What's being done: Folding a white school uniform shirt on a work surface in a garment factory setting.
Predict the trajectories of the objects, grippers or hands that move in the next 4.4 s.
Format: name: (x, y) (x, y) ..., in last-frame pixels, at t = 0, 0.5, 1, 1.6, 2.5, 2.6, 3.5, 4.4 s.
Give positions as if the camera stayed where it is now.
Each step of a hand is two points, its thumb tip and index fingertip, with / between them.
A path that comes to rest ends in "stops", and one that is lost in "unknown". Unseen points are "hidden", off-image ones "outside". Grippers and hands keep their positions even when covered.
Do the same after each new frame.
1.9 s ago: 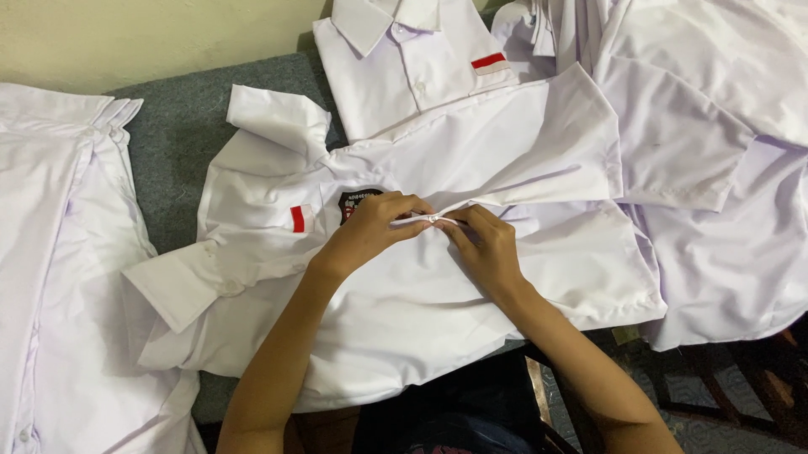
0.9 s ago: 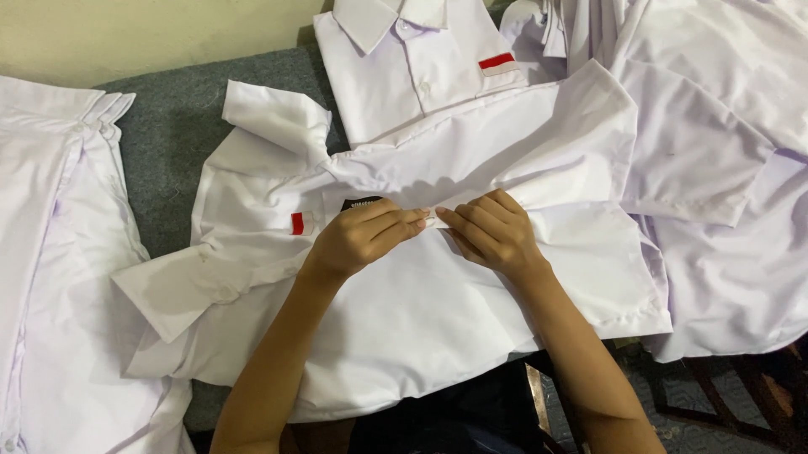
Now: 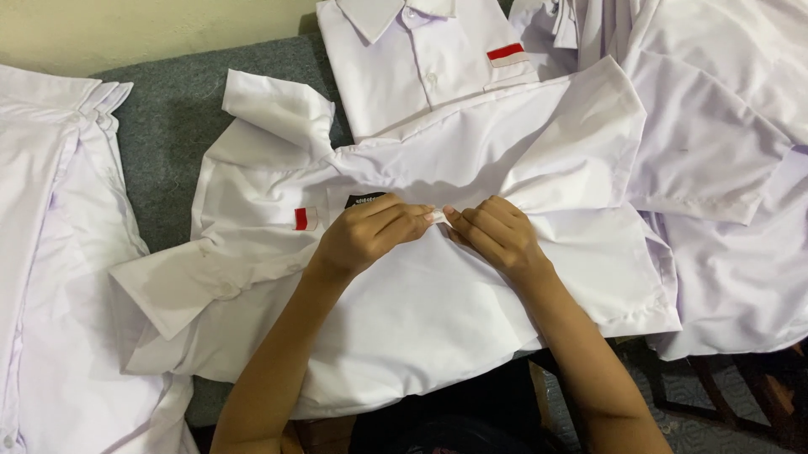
left hand: (435, 206)/(422, 226) (442, 215)/(422, 236) (436, 210)/(413, 231) (434, 210)/(419, 220) (435, 213)/(423, 203) (438, 213)/(426, 200) (423, 210)/(414, 208) (421, 212)/(417, 208)
right hand: (447, 218)/(452, 220) (448, 215)/(453, 224) (446, 221)/(446, 224) (441, 209)/(442, 208) (445, 220)/(434, 207) (446, 219)/(436, 209) (596, 169)/(633, 139) (573, 183)/(605, 156)

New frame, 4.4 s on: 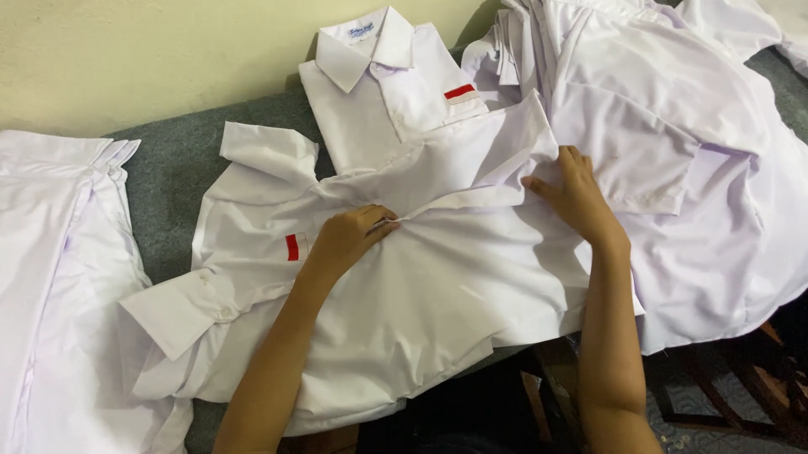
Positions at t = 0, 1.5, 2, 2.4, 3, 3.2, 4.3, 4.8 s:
white short-sleeved uniform shirt: (396, 247) (406, 261) stops
left hand: (397, 224)/(394, 222) (456, 203)/(459, 203) (461, 192)/(462, 192) (467, 195)/(466, 195) (469, 200)/(471, 198) (472, 199)/(474, 198) (474, 196)/(474, 189) (476, 194)/(480, 187)
right hand: (528, 191)/(551, 165) (487, 220)/(486, 214) (483, 225)/(485, 203) (487, 220)/(487, 211) (484, 216)/(487, 203) (485, 217)/(486, 206) (480, 205)/(481, 196) (484, 198)/(483, 196)

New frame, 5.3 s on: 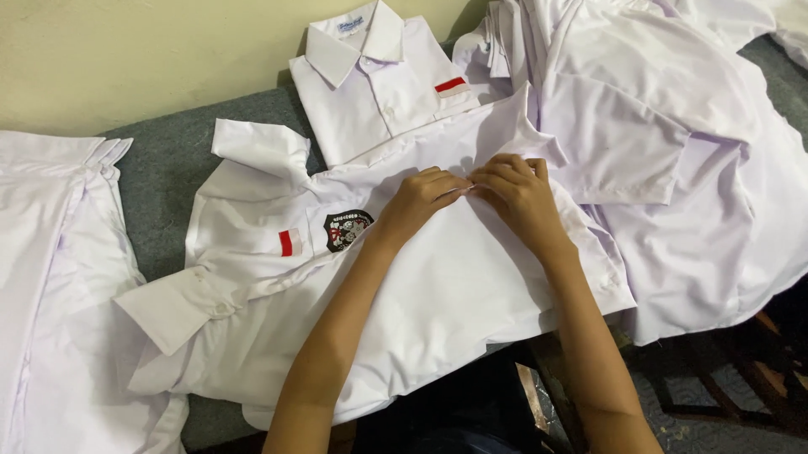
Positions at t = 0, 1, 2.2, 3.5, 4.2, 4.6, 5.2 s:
white short-sleeved uniform shirt: (396, 252) (396, 254) (397, 254) (390, 260) (379, 270) (372, 279) (361, 291)
left hand: (465, 191)/(468, 190) (461, 193)/(455, 190) (461, 188)/(458, 186) (289, 279)/(278, 249) (230, 356)/(232, 337) (246, 415)/(221, 445) (206, 390)/(178, 367)
right hand: (472, 191)/(472, 181) (472, 185)/(475, 188) (470, 180)/(467, 185) (474, 199)/(481, 189) (501, 227)/(514, 202) (361, 199)/(352, 158) (375, 268)/(360, 203)

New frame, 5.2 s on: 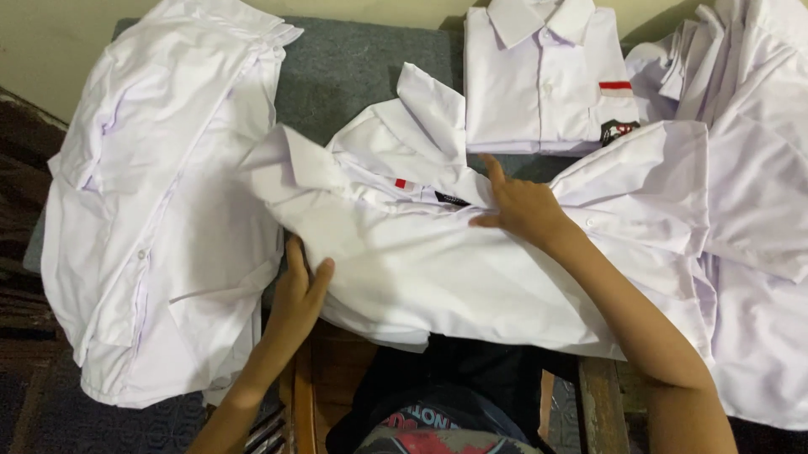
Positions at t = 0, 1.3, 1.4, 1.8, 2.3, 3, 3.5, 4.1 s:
white short-sleeved uniform shirt: (467, 237) (424, 263) (426, 266) (425, 275) (403, 303) (424, 298) (477, 260) (478, 265)
left hand: (330, 256)/(304, 230) (326, 305)/(347, 302) (396, 356)/(379, 360) (409, 333)/(416, 326) (323, 367)/(309, 373) (319, 181)/(303, 181) (361, 121)/(344, 98) (352, 232)/(344, 244)
right hand: (474, 225)/(487, 162) (555, 310)/(532, 264) (554, 331)/(528, 295) (546, 342)/(545, 331) (546, 354)/(551, 354) (600, 147)/(603, 150) (705, 115)/(710, 97) (623, 217)/(628, 201)

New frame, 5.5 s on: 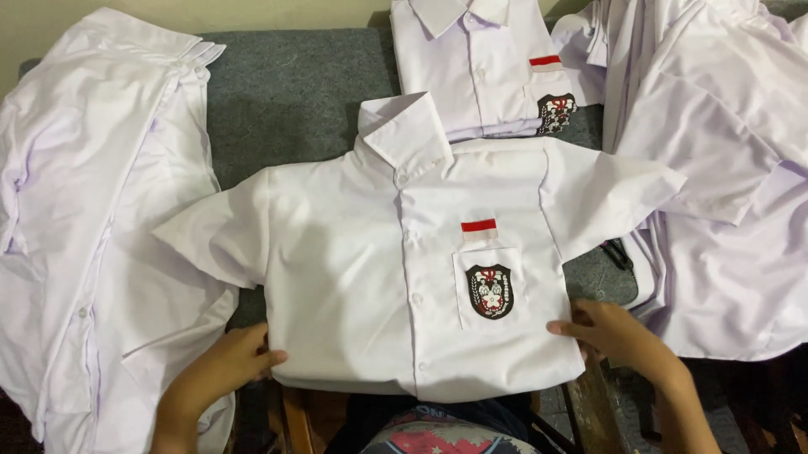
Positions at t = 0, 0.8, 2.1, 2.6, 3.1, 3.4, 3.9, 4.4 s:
white short-sleeved uniform shirt: (414, 280) (412, 274) (414, 267) (412, 259) (410, 253) (410, 248) (414, 255) (413, 258)
left hand: (288, 354)/(272, 358) (354, 157)/(337, 153) (389, 88)/(394, 83) (396, 94)/(397, 101) (389, 95)/(387, 117) (365, 80)/(359, 103) (415, 104)/(405, 107) (408, 88)/(365, 120)
right hand: (550, 330)/(582, 339) (452, 147)/(465, 147) (445, 82)/(424, 79) (420, 96)/(417, 106) (414, 93)/(407, 98) (439, 115)/(447, 117) (426, 129)/(427, 94) (427, 136)/(415, 129)

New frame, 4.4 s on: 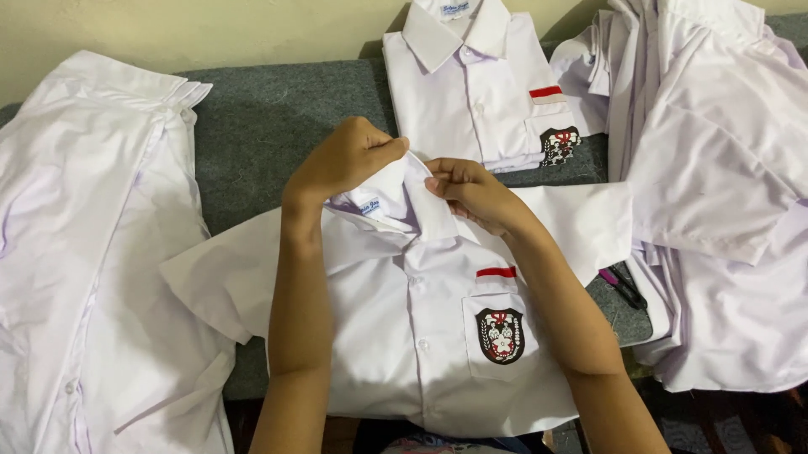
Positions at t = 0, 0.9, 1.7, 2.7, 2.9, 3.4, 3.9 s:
left hand: (408, 144)/(364, 180) (397, 151)/(363, 176) (397, 154)/(358, 182) (412, 187)/(417, 150) (412, 189)/(419, 174) (411, 178)/(417, 173) (413, 166)/(419, 160)
right hand: (429, 184)/(416, 176) (439, 166)/(426, 178) (441, 183)/(436, 194) (451, 170)/(431, 179) (451, 176)/(435, 185) (445, 201)/(441, 204) (447, 190)/(432, 187)

